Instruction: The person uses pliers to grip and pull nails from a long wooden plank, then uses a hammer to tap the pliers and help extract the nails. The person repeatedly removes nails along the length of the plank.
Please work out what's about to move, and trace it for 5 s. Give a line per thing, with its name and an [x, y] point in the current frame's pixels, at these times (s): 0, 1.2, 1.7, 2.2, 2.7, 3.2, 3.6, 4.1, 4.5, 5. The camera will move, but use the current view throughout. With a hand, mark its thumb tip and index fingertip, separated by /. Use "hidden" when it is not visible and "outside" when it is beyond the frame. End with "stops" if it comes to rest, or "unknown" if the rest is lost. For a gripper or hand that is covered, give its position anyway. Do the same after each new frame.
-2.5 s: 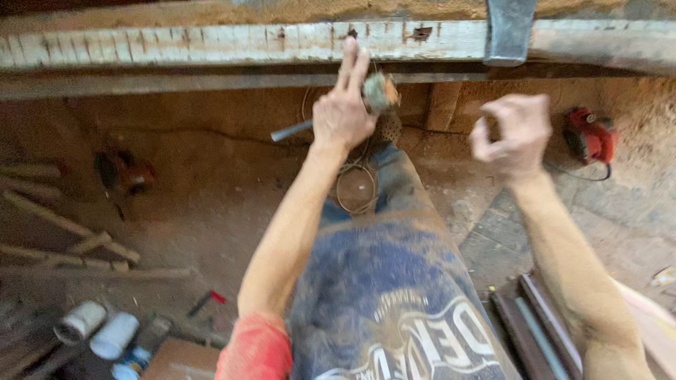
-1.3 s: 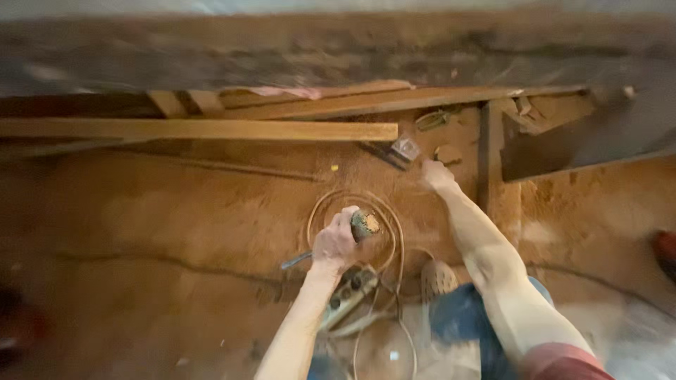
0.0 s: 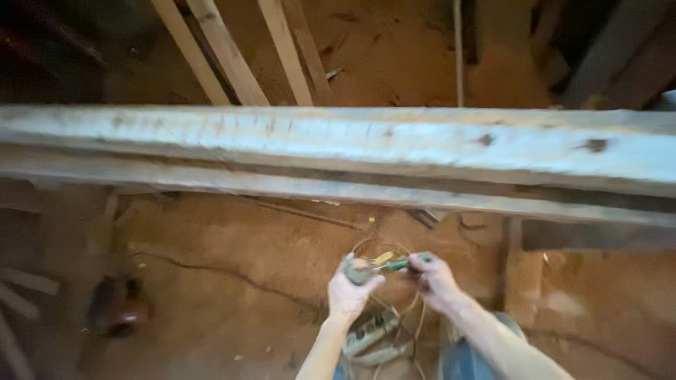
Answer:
chisel with a worn, green-wrapped wooden handle: [357, 274] [412, 120] [377, 132] [397, 128] [400, 134] [399, 136] [399, 127] [401, 123] [398, 132] [400, 129]
pliers with green and yellow handles: [393, 263] [655, 292] [622, 243] [669, 237] [638, 239] [634, 246] [618, 273] [615, 277] [641, 256] [652, 227]
left hand: [380, 280]/[356, 261] [452, 154]/[447, 80] [435, 165]/[431, 87] [467, 152]/[459, 90] [465, 153]/[448, 99] [452, 171]/[451, 101] [474, 155]/[454, 100] [466, 153]/[456, 92] [460, 160]/[444, 102] [475, 163]/[449, 96]
right hand: [416, 256]/[410, 259] [622, 364]/[597, 308] [617, 313]/[624, 292] outside outside outside [629, 361]/[643, 339] [637, 350]/[641, 333] outside outside

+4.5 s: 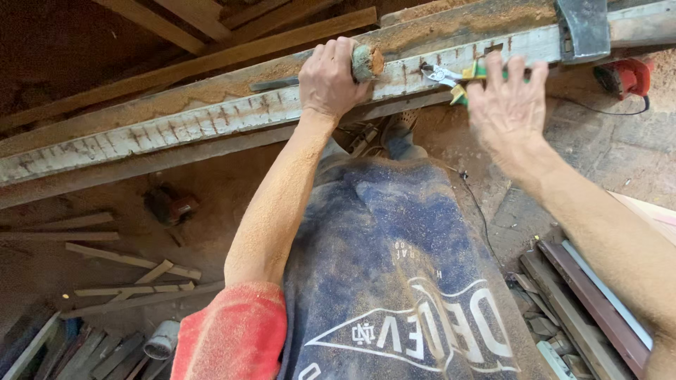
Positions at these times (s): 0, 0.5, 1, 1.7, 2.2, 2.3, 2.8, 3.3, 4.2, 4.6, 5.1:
chisel with a worn, green-wrapped wooden handle: [333, 72] [333, 72] [332, 71] [327, 69] [312, 71] [309, 78] [299, 85] [295, 73] [294, 75] [287, 81] [288, 81]
pliers with green and yellow handles: [465, 82] [471, 64] [470, 75] [463, 74] [437, 72] [428, 82] [419, 96] [409, 101] [420, 101] [417, 94] [418, 103]
left hand: [371, 68]/[349, 45] [379, 68]/[350, 42] [378, 69]/[350, 43] [370, 68]/[342, 38] [351, 67]/[317, 52] [347, 77]/[315, 58] [341, 77]/[310, 61] [341, 62]/[307, 48] [338, 70]/[304, 50] [341, 72]/[299, 53] [339, 70]/[302, 55]
right hand: [494, 108]/[491, 103] [517, 73]/[525, 71] [489, 76]/[514, 80] [490, 81]/[504, 85] [463, 101]/[468, 94] [452, 120]/[457, 103] [432, 124]/[441, 115] [414, 134]/[417, 125] [428, 137]/[437, 122] [435, 127]/[443, 117] [430, 137]/[437, 124]

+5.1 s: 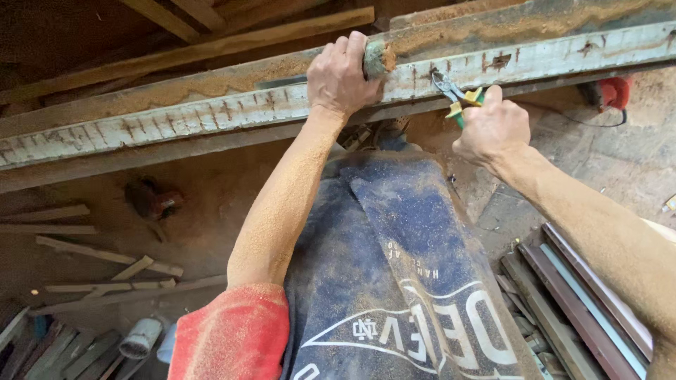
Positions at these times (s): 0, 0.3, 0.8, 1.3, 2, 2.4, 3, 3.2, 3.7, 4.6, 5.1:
chisel with a worn, green-wrapped wooden handle: [342, 70] [343, 67] [341, 71] [339, 71] [335, 74] [339, 68] [338, 63] [342, 66] [328, 62] [352, 29] [363, 9]
pliers with green and yellow handles: [463, 102] [466, 115] [475, 96] [474, 85] [463, 106] [473, 109] [485, 106] [484, 118] [435, 115] outside outside
left hand: [395, 63]/[360, 45] [386, 66]/[361, 44] [383, 70]/[359, 46] [388, 68]/[357, 44] [377, 69]/[354, 38] [383, 69]/[355, 42] [387, 60]/[355, 38] [388, 65]/[358, 42] [369, 56]/[340, 36] [399, 25]/outside [397, 5]/outside
right hand: [472, 136]/[478, 125] [465, 130]/[464, 128] [489, 121]/[495, 117] [508, 90]/[520, 96] [475, 105]/[485, 113] [482, 117]/[486, 115] [503, 73]/[514, 92] [489, 105]/[501, 112] [405, 133]/[402, 126] [490, 39]/[485, 26] [486, 24]/[488, 9]

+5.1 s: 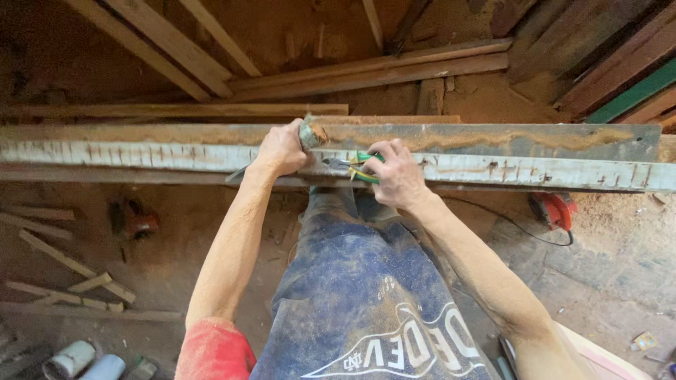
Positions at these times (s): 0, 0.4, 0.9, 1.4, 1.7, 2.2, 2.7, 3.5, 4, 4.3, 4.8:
chisel with a worn, green-wrapped wooden handle: [283, 151] [356, 97] [378, 102] [381, 109] [374, 115] [366, 124] [367, 120] [283, 120] [259, 169] [277, 174] [309, 180]
pliers with green and yellow handles: [356, 167] [410, 157] stops
hatchet with a steel head and wooden handle: [407, 25] [407, 25] [407, 25] [407, 25] [407, 25] [414, 28] [411, 39] [345, 120] [339, 235] [348, 182] [348, 161]
left hand: [308, 152]/[303, 129] [396, 116]/[380, 83] [390, 105]/[395, 86] [389, 113]/[392, 98] [381, 118]/[383, 106] [376, 126]/[373, 116] [378, 120]/[374, 111] [316, 128]/[303, 95] [298, 180]/[276, 149] [311, 176]/[297, 161] [349, 191]/[332, 174]
right hand: [371, 176]/[370, 168] [388, 176]/[396, 172] [421, 90]/[421, 93] [396, 80]/[399, 81] [400, 75]/[402, 78] [397, 66]/[404, 69] [402, 79]/[405, 80] [353, 133]/[353, 119] [361, 235]/[371, 215] [364, 188]/[383, 165] [374, 169]/[383, 151]

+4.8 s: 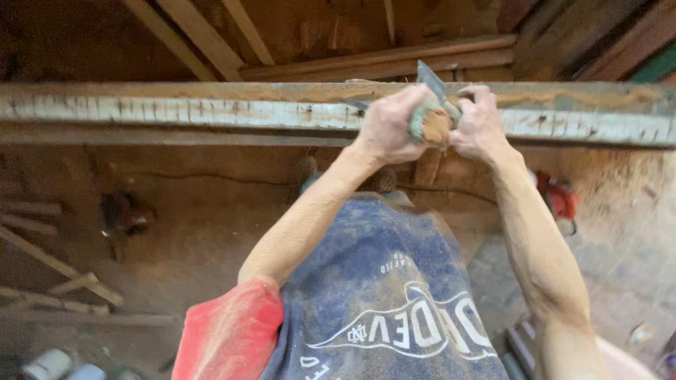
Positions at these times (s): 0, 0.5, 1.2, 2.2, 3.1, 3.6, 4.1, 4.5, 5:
chisel with a worn, green-wrapped wooden handle: [401, 117] [405, 115] [371, 106] [378, 112] [418, 134] [359, 164] [365, 142] [325, 128] [328, 106]
pliers with green and yellow handles: [467, 125] [467, 125] [467, 125] [467, 125] [427, 110] [454, 119] [454, 119] [454, 119] [455, 146]
hatchet with a steel head and wooden handle: [440, 101] [516, 148] [429, 151] [441, 144] [506, 178] [498, 178] [406, 119] [370, 100] [363, 80]
left hand: [447, 130]/[437, 105] [441, 124]/[439, 94] [407, 90]/[387, 74] [424, 95]/[402, 79] [449, 125]/[444, 118] [395, 157]/[375, 119] [412, 148]/[381, 121] [364, 143]/[346, 100] [353, 118]/[337, 80]
right hand: [448, 124]/[460, 105] [523, 119]/[511, 112] [420, 149]/[423, 130] [436, 140]/[458, 126] [488, 178]/[509, 159] [477, 178]/[490, 166] [396, 116]/[388, 102] [369, 122]/[375, 106] [465, 164]/[470, 146]

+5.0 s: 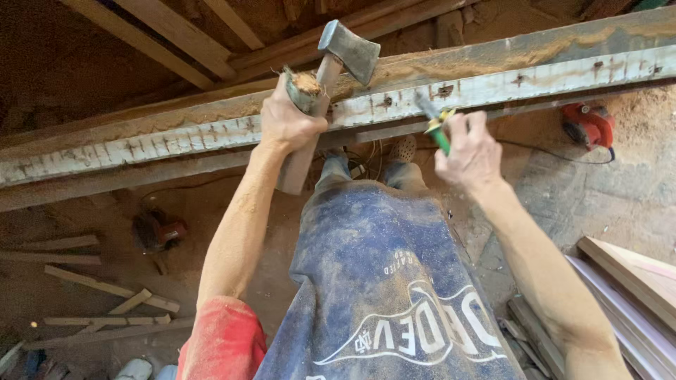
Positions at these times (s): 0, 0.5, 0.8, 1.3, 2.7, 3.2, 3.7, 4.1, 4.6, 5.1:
chisel with a worn, green-wrapped wooden handle: [293, 112] [317, 118] [318, 119] [316, 117] [311, 122] [310, 120] [308, 127] [303, 129] [311, 131] [316, 129]
pliers with green and yellow handles: [439, 121] [433, 126] [436, 122] [431, 120] [447, 104] [443, 82] [438, 75] [423, 47] [454, 88] [446, 115]
hatchet with a steel head and wooden handle: [322, 95] [340, 97] [343, 95] [338, 90] [331, 108] [329, 114] [326, 128] [328, 152] [333, 111] [336, 117]
left hand: [323, 120]/[297, 80] [340, 123]/[310, 81] [341, 123]/[316, 83] [342, 119]/[317, 82] [336, 114]/[306, 84] [336, 113]/[306, 82] [333, 118]/[297, 82] [334, 119]/[306, 97] [342, 120]/[312, 97] [347, 121]/[316, 95]
right hand: [452, 143]/[455, 123] [440, 147]/[446, 139] [444, 141]/[452, 134] [439, 157]/[450, 149] [470, 119]/[476, 115] [479, 80]/[468, 66] [453, 67]/[464, 54] [435, 49]/[441, 38] [483, 109]/[468, 89] [463, 140]/[477, 136]

